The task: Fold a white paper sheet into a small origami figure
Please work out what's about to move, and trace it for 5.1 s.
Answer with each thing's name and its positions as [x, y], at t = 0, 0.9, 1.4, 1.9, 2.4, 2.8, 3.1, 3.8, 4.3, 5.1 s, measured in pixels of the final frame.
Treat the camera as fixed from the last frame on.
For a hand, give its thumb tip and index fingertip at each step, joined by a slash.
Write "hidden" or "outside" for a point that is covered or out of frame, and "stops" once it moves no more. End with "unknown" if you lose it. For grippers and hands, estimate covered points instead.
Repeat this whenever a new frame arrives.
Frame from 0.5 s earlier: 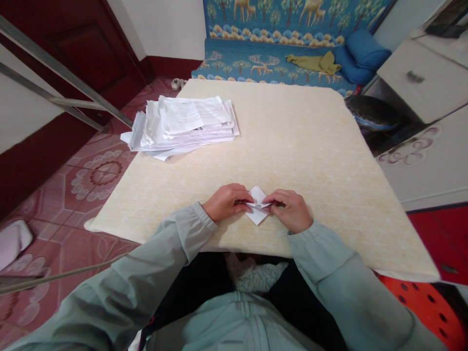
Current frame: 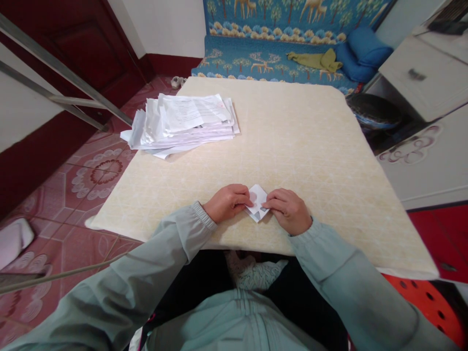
left hand: [249, 204]/[253, 208] [250, 208]/[253, 210] [251, 207]/[252, 209] [243, 213]/[253, 211] [262, 231]/[258, 212] [262, 231]/[261, 212] [262, 231]/[259, 213] [261, 230]/[260, 214] [262, 229]/[260, 213] [258, 226]/[256, 210]
right hand: [269, 204]/[262, 209] [267, 211]/[254, 210] [267, 207]/[254, 209] [267, 212]/[256, 210] [274, 207]/[267, 198] [276, 205]/[270, 204] [275, 203]/[271, 205] [276, 206]/[277, 204] [280, 203]/[277, 203] [265, 204]/[265, 207]

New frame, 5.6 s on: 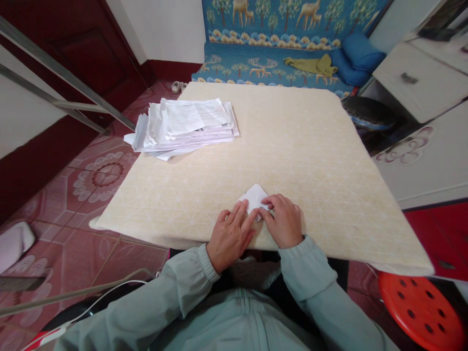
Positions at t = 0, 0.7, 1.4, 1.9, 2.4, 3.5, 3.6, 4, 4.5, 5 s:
small folded white paper: [255, 200] [256, 200] [257, 201] [256, 200] [256, 201] [258, 202] [257, 201] [257, 203] [261, 221] [255, 209]
left hand: [253, 230]/[256, 210] [247, 226]/[251, 214] [249, 211]/[252, 210] [249, 215]/[254, 214] [247, 216]/[251, 214] [253, 212]/[248, 209] [252, 213]/[247, 199] [251, 207]/[248, 187] [248, 211]/[261, 218] [240, 221]/[255, 217]
right hand: [261, 207]/[263, 204] [265, 212]/[260, 209] [262, 213]/[257, 211] [259, 218]/[256, 213] [260, 215]/[257, 209] [263, 207]/[266, 201] [263, 206]/[270, 196] [261, 206]/[265, 204] [279, 219]/[272, 225] [271, 218]/[257, 214]

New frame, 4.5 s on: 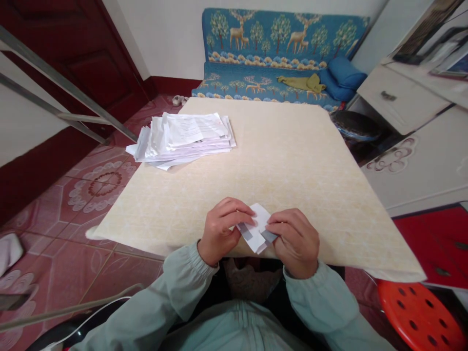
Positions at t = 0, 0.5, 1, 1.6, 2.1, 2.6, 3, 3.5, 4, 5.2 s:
small folded white paper: [257, 228] [251, 217] stops
left hand: [245, 219]/[256, 225] [237, 229]/[252, 225] [234, 234]/[253, 226] [238, 237]/[256, 225] [242, 242]/[258, 228] [245, 246]/[259, 234] [241, 231]/[250, 229] [244, 230]/[249, 228] [245, 230]/[249, 228] [245, 233]/[251, 234]
right hand: [274, 226]/[267, 231] [267, 226]/[254, 222] [269, 238]/[254, 227] [264, 243]/[249, 235] [263, 252]/[247, 240] [266, 234]/[257, 229] [262, 229]/[256, 227] [258, 235]/[260, 231] [254, 236]/[257, 236] [254, 233]/[260, 237]

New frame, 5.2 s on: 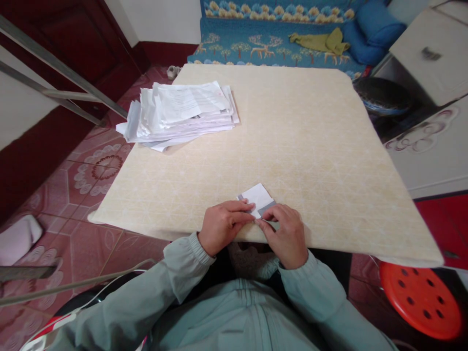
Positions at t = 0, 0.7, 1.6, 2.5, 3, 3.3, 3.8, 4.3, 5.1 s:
left hand: [249, 219]/[256, 220] [252, 231]/[260, 225] [250, 214]/[257, 210] [254, 194]/[254, 193] [257, 187]/[257, 189] [257, 185]/[257, 186] [257, 184]/[257, 185] [257, 186]/[252, 186] [266, 197]/[268, 199]
right hand: [259, 219]/[265, 223] [261, 218]/[257, 222] [264, 210]/[260, 215] [264, 194]/[264, 198] [266, 190]/[266, 195] [267, 189]/[268, 194] [269, 188]/[268, 193] [266, 188]/[268, 186] [273, 198]/[271, 203]

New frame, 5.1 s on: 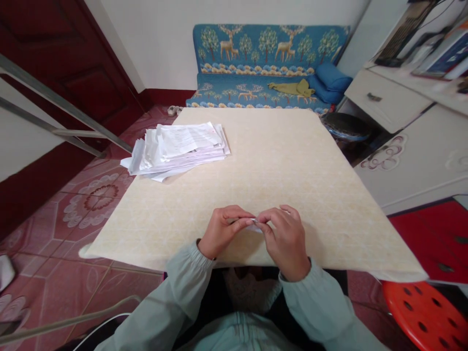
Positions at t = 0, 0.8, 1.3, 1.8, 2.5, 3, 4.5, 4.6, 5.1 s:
small folded white paper: [253, 225] [260, 264] [263, 270] [267, 274] [253, 262] [252, 264] [250, 276] [253, 278] [257, 281]
left hand: [254, 219]/[256, 221] [258, 258]/[265, 261] [263, 271]/[261, 271] [254, 274]/[255, 284] [250, 259]/[253, 277] [245, 264]/[251, 275] [249, 268]/[249, 276] [250, 269]/[250, 280] [253, 273]/[255, 285]
right hand: [260, 220]/[259, 224] [266, 255]/[263, 257] [275, 257]/[273, 263] [281, 260]/[278, 265] [261, 268]/[267, 245] [258, 272]/[261, 285] [266, 259]/[260, 259] [269, 264]/[266, 270] [277, 273]/[276, 277]

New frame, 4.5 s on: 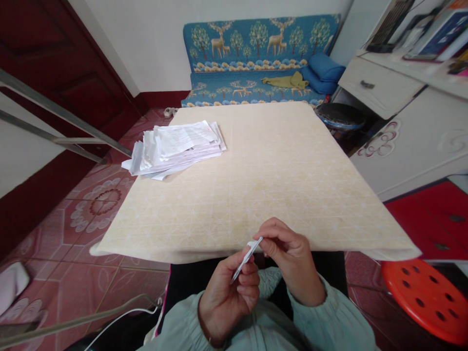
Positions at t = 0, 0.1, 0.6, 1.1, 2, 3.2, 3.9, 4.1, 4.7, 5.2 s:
small folded white paper: [248, 256] [251, 258] [255, 261] [250, 246] [259, 242] [248, 242] [250, 246] [250, 247] [261, 248] [259, 244]
left hand: [248, 252]/[248, 258] [249, 253]/[249, 261] [252, 256]/[253, 265] [247, 239]/[252, 253] [250, 253]/[259, 276] [239, 235]/[251, 246] [239, 237]/[250, 243] [239, 238]/[250, 242] [249, 244]/[255, 262] [257, 243]/[258, 229]
right hand: [261, 239]/[255, 240] [263, 243]/[261, 249] [271, 251]/[270, 254] [255, 249]/[260, 257] [269, 245]/[272, 256] [264, 239]/[256, 243] [258, 246]/[252, 240] [260, 246]/[253, 237] [267, 245]/[260, 244] [261, 243]/[266, 254]

